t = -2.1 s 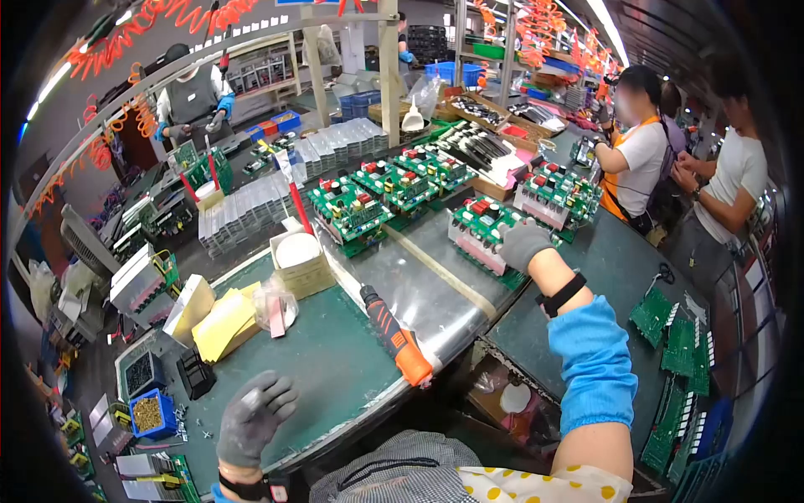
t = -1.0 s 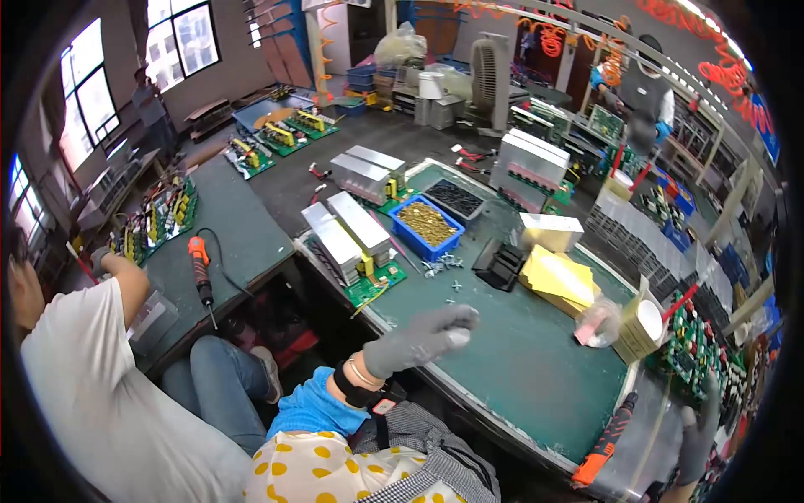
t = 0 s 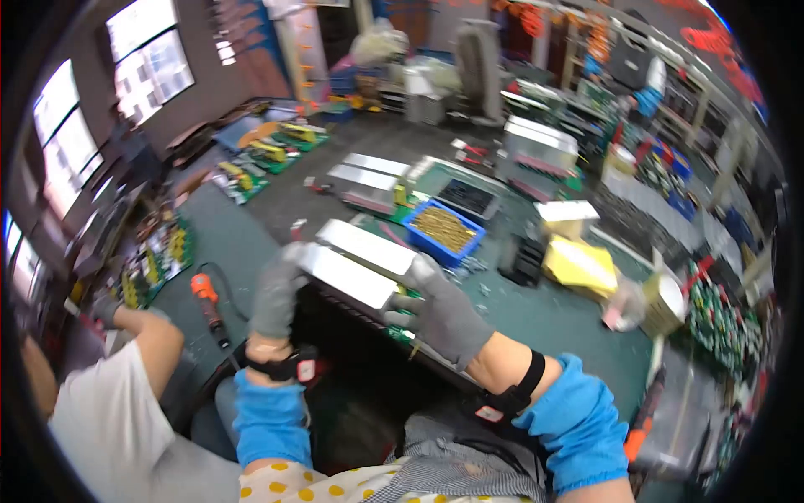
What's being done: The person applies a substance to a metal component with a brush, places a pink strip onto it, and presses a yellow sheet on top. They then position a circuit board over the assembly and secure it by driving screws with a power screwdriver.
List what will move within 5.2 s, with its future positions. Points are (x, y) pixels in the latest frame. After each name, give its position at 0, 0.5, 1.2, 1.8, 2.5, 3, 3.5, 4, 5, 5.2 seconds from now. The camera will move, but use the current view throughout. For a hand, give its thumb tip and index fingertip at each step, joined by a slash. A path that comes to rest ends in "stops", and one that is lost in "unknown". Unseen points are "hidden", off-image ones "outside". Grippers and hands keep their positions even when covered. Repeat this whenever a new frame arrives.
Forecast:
circuit board with two aluminium heatsinks: (362, 269) (573, 334) (580, 374) (571, 366) (587, 371) (591, 356) (584, 356) (594, 347) (606, 346) (606, 345)
red-handled brush: (699, 272) (699, 272) (704, 263) (728, 257) (735, 313) (725, 311) (687, 323) (682, 340) (691, 312) (690, 310)
left hand: (295, 252)/(308, 248) (516, 335)/(516, 311) (538, 393)/(560, 327) (548, 396)/(566, 352) (578, 415)/(589, 361) (584, 345)/(557, 362) (576, 335)/(555, 356) (580, 343)/(566, 358) (577, 342)/(556, 364) (579, 342)/(560, 362)
right hand: (413, 262)/(405, 255) (672, 335)/(639, 323) (696, 285)/(700, 271) (719, 280)/(734, 259) (742, 305)/(744, 289) (719, 298)/(717, 296) (681, 315)/(683, 303) (677, 329)/(684, 313) (655, 314)/(657, 310) (653, 312)/(656, 309)

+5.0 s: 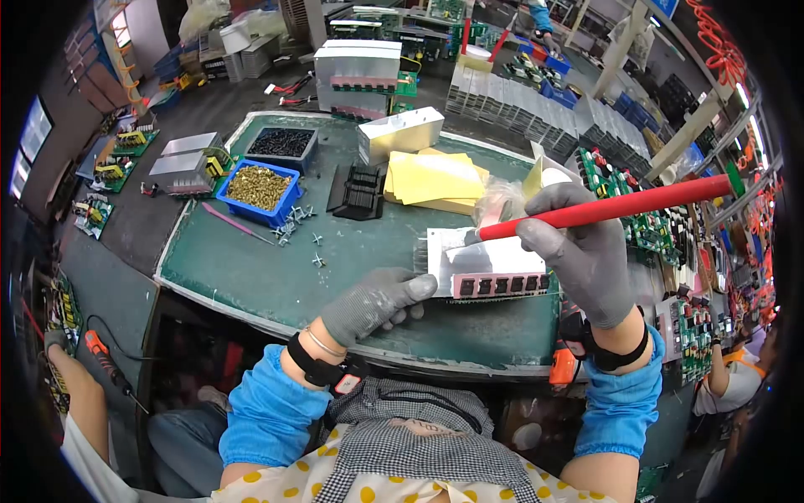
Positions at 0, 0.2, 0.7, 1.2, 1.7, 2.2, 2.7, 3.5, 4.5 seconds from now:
circuit board with two aluminium heatsinks: (487, 264) (488, 263) (488, 265) (487, 265) (488, 265) (487, 267) (488, 267) (493, 303) (491, 313)
red-handled brush: (590, 211) (589, 208) (616, 216) (635, 219) (593, 210) (608, 219) (635, 230) (672, 207) (592, 226)
left hand: (431, 277)/(420, 305) (432, 277)/(424, 301) (432, 276)/(423, 301) (430, 277)/(420, 304) (432, 277)/(427, 295) (431, 278)/(424, 302) (433, 277)/(423, 303) (437, 349)/(440, 281) (417, 360)/(431, 268)
right hand: (523, 228)/(528, 220) (519, 225)/(526, 219) (568, 230)/(575, 222) (594, 229)/(599, 224) (524, 222)/(529, 215) (552, 227)/(559, 223) (598, 236)/(600, 232) (645, 200)/(645, 193) (575, 211)/(577, 195)

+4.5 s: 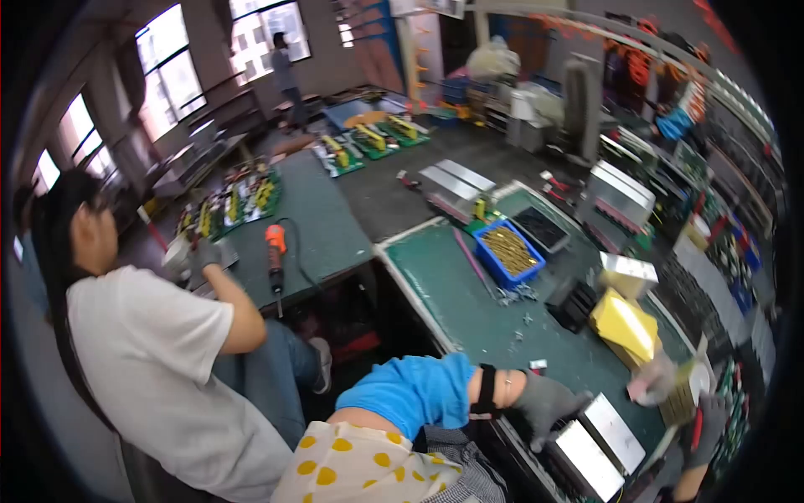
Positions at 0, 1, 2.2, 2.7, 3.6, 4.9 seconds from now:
circuit board with two aluminium heatsinks: (597, 449) (574, 466) stops
red-handled brush: (697, 429) (691, 430) (703, 440) (695, 426) (701, 448) (703, 466)
left hand: (526, 447)/(585, 392) (537, 421)/(574, 396) (530, 422)/(574, 395) (535, 419)/(575, 397) (534, 419)/(577, 396) (527, 421)/(570, 395)
right hand: (696, 409)/(705, 396) (678, 423)/(670, 421) (676, 448)/(670, 456) (675, 424)/(667, 424) (676, 457)/(670, 465) (683, 469)/(675, 477)

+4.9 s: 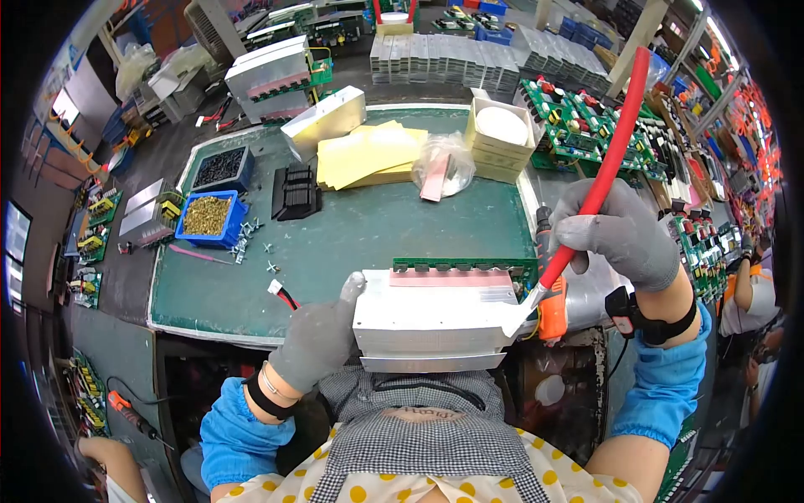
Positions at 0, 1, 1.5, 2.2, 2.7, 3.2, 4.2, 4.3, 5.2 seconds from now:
circuit board with two aluminium heatsinks: (437, 316) (411, 279) (407, 279) (394, 267) stops
red-handled brush: (595, 199) (580, 73) (529, 75) stops
pink insulating strip: hidden hidden hidden (432, 187) (447, 146) (411, 352) (411, 319) (411, 312) (411, 303)
left hand: (351, 327)/(350, 272) (368, 330)/(358, 261) (364, 331)/(351, 258) (352, 330)/(331, 244) (324, 300)/(275, 200) (438, 354)/(430, 340) (374, 334)/(358, 340) (372, 327)/(357, 335) (369, 314)/(341, 329)
right hand: (564, 226)/(567, 237) (576, 79)/(567, 67) (468, 179)/(467, 161) (438, 194)/(440, 186) (483, 144)/(479, 140) (456, 360)/(444, 328) (452, 309)/(468, 309) (450, 303)/(468, 304) (451, 285)/(484, 295)

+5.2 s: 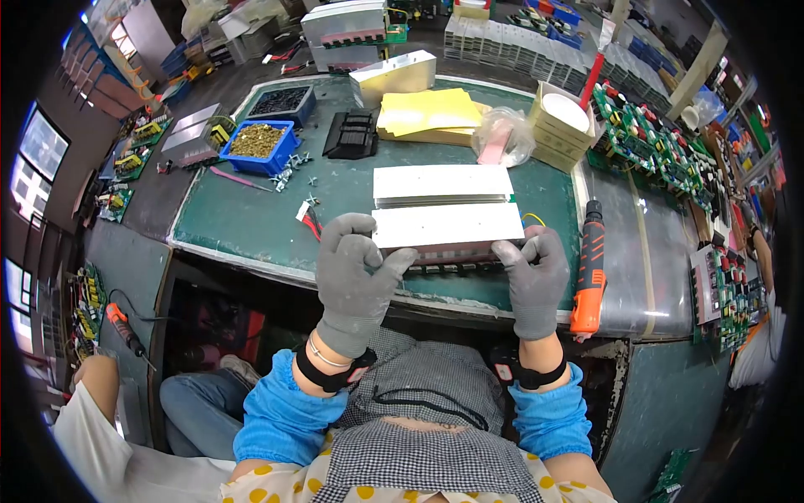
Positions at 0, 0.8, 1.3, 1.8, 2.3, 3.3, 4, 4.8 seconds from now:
pink insulating strip: hidden hidden hidden (488, 153) (490, 160) (444, 82) (388, 96) (568, 146)
left hand: (405, 256)/(373, 260) (409, 257)/(369, 260) (401, 260)/(362, 259) (334, 256)/(310, 246) (319, 228)/(304, 215) (408, 98)/(413, 104) (380, 93)/(390, 100) (563, 156)/(554, 131)
right hand: (496, 245)/(527, 264) (463, 259)/(511, 247) (535, 259)/(577, 219) (495, 163)/(500, 151) (494, 158)/(491, 154) (489, 61)/(484, 71) (452, 83)/(453, 60) (560, 171)/(555, 129)

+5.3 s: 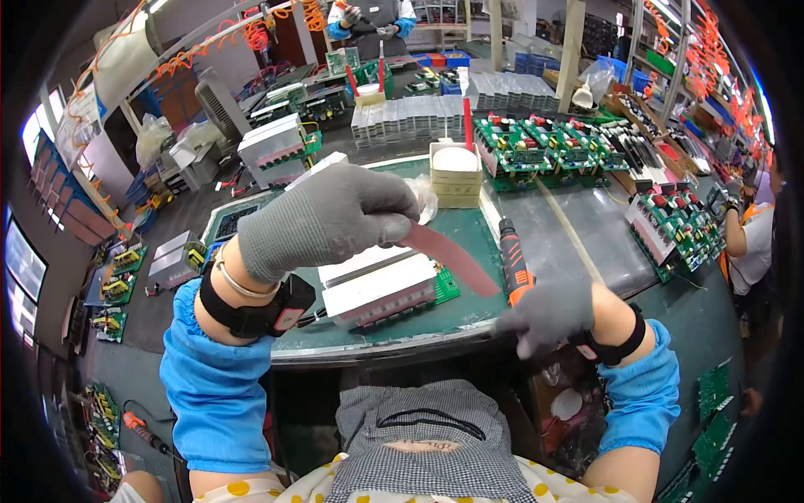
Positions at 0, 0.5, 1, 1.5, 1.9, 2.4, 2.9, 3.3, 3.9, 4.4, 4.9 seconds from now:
pink insulating strip: (447, 255) (408, 281) (363, 235) (363, 231) (366, 242) hidden hidden hidden hidden hidden hidden
left hand: (400, 234)/(403, 221) (373, 269)/(376, 253) (327, 234)/(332, 227) (332, 236)/(338, 234) (332, 246)/(340, 246) (335, 253)/(343, 253) (321, 264)/(327, 247) (331, 271)/(335, 257) (330, 271)/(335, 257) (340, 265)/(341, 247) (332, 275)/(334, 257)
right hand: (517, 353)/(503, 334) (476, 321)/(460, 291) (404, 233)/(405, 231) (392, 220)/(382, 220) (400, 226)/(390, 234) (402, 230)/(388, 239) (405, 247)/(377, 204) (409, 254)/(381, 210) (409, 255)/(383, 212) (395, 255)/(363, 214) (410, 253)/(382, 214)

